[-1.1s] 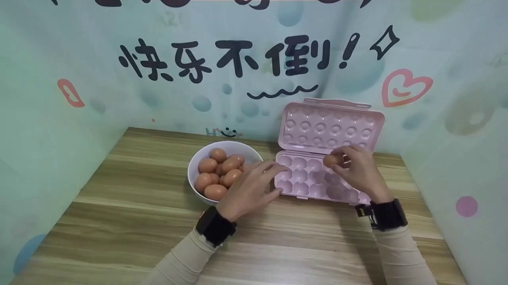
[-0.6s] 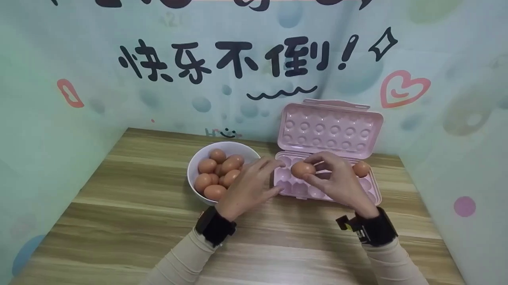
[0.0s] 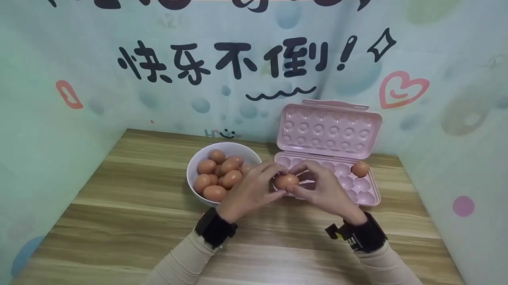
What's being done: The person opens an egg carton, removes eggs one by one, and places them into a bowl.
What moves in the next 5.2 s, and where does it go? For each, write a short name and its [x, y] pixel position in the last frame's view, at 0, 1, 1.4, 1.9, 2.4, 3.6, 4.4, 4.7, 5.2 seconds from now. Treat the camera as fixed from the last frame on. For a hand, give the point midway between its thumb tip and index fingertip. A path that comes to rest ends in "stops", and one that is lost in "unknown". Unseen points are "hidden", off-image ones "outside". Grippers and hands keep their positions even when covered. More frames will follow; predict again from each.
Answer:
brown egg: [287, 182] [222, 168] [215, 170] stops
brown egg: [360, 169] hidden hidden hidden hidden [360, 170] [359, 169] [359, 170] [349, 162]
left hand: [286, 176] [222, 162] [217, 165] [216, 166] [218, 163] [265, 168] [283, 189] [283, 189] [282, 180]
right hand: [287, 176] [326, 154] [332, 151] [333, 152] [336, 152] [355, 160] [354, 166] [354, 167] [348, 156]

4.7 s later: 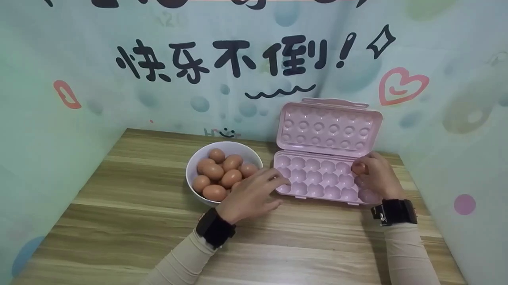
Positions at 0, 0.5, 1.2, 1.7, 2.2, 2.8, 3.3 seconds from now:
brown egg: [360, 168] [350, 160] [306, 172] [291, 181] [277, 177] [235, 146] [229, 148]
left hand: [283, 187] [282, 178] [283, 173] [289, 178] [279, 171] [239, 142] [232, 141]
right hand: [355, 165] [348, 154] [306, 167] [290, 176] [292, 173] [331, 173] [357, 181]

